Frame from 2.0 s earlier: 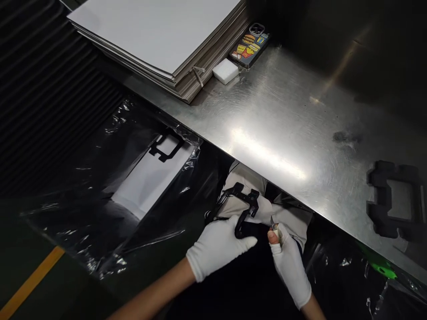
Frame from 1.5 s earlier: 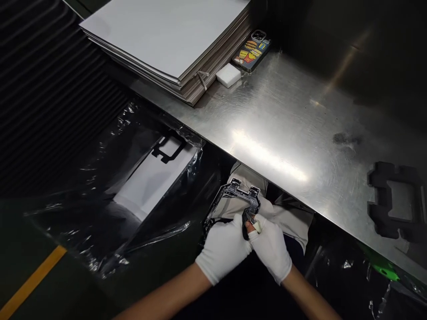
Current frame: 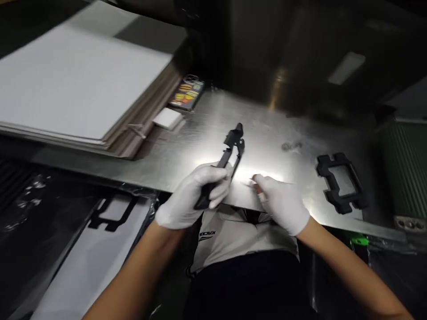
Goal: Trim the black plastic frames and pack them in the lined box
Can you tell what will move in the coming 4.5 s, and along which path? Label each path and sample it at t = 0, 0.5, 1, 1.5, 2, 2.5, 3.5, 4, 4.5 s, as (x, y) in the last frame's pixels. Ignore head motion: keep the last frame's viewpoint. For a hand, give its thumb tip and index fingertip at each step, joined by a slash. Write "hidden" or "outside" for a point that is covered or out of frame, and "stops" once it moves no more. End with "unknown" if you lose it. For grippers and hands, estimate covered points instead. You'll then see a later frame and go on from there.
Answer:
black plastic frame: (225, 164) (239, 161) (228, 159) (182, 205) (151, 267) (183, 283) (187, 265) (184, 267) (190, 238)
utility knife: (255, 185) (243, 181) (266, 164) (274, 172) stops
white sponge block: (167, 118) (167, 118) (167, 118) (167, 118) (167, 118) (167, 127) (181, 237) (209, 210) outside
left hand: (230, 173)/(228, 182) (238, 173)/(236, 181) (215, 167)/(214, 180) (130, 228)/(150, 233) (131, 257)/(124, 282) outside/(182, 306) (187, 311)/(197, 255) (186, 314)/(192, 247) (201, 286)/(204, 242)
right hand: (256, 186)/(253, 183) (250, 187)/(245, 181) (266, 169)/(264, 165) (230, 194)/(209, 197) outside (159, 130)/(160, 121) (194, 258)/(164, 253) (209, 234)/(194, 220) (183, 303)/(133, 301)

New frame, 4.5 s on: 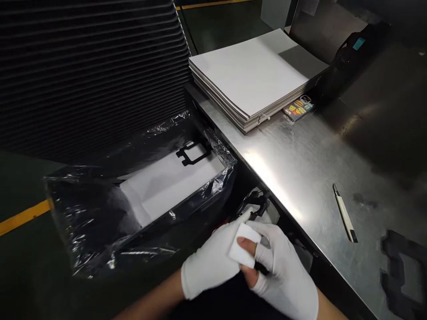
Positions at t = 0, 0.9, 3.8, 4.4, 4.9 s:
black plastic frame: (255, 210) (242, 218) hidden (225, 173) (225, 173)
black plastic frame: (405, 274) (405, 274) (416, 270) (329, 250) (273, 238)
utility knife: (345, 212) (345, 212) (345, 212) (333, 195) (269, 260)
white sponge block: (244, 245) hidden (276, 123) stops
left hand: (250, 251)/(261, 221) (242, 237)/(239, 195) (366, 278)/(357, 272) unknown

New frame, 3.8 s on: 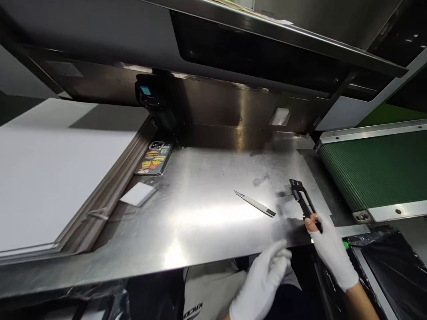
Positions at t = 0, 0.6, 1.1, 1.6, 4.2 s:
black plastic frame: (305, 203) (269, 250) (228, 304) (228, 301) outside
utility knife: (256, 204) (248, 198) outside outside (294, 282)
right hand: (303, 221)/(308, 227) (251, 201)/(252, 201) outside outside (290, 280)/(298, 304)

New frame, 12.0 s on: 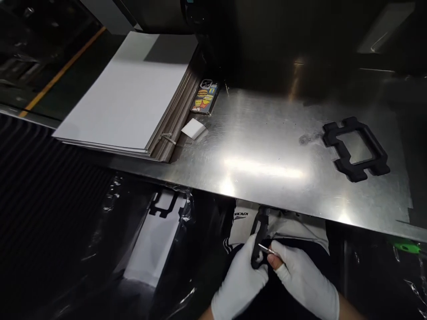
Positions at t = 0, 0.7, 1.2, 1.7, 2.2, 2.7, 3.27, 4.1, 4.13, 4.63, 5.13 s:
black plastic frame: (258, 236) (260, 236) (243, 249) (239, 240) (236, 234) (237, 232) (236, 233) (169, 226) (174, 210) (232, 169) (237, 169)
utility knife: (270, 252) (263, 250) (263, 235) (245, 244) (257, 250) (260, 249) (260, 246) (294, 201) (296, 198) (262, 185) (279, 161)
left hand: (265, 267)/(268, 250) (268, 259)/(269, 258) (241, 263)/(245, 250) unknown
right hand: (267, 255)/(268, 266) (267, 251)/(267, 267) (260, 236)/(256, 236) (240, 245)/(235, 238) (257, 247)/(261, 256) (255, 245)/(258, 248) (254, 242)/(256, 246) unknown

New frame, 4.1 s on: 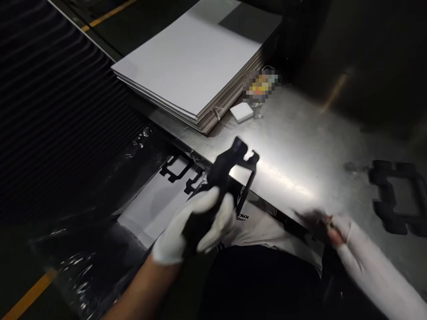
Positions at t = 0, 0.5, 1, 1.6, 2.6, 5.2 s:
black plastic frame: (223, 191) (286, 171) (291, 173) (203, 217) (220, 224) (210, 228)
utility knife: (327, 222) (291, 193) (316, 176) (325, 183) stops
white sponge block: (242, 112) (242, 112) (242, 112) (242, 112) (229, 196) (209, 211)
left hand: (218, 192)/(219, 234) (291, 160)/(285, 192) (294, 162)/(290, 194) (170, 239)/(224, 199) (213, 259)/(222, 245) (214, 260)/(226, 229)
right hand: (329, 218)/(326, 221) (293, 195)/(287, 183) (322, 182)/(317, 173) (258, 170)/(256, 166) (222, 217)/(208, 203) (207, 230)/(195, 226)

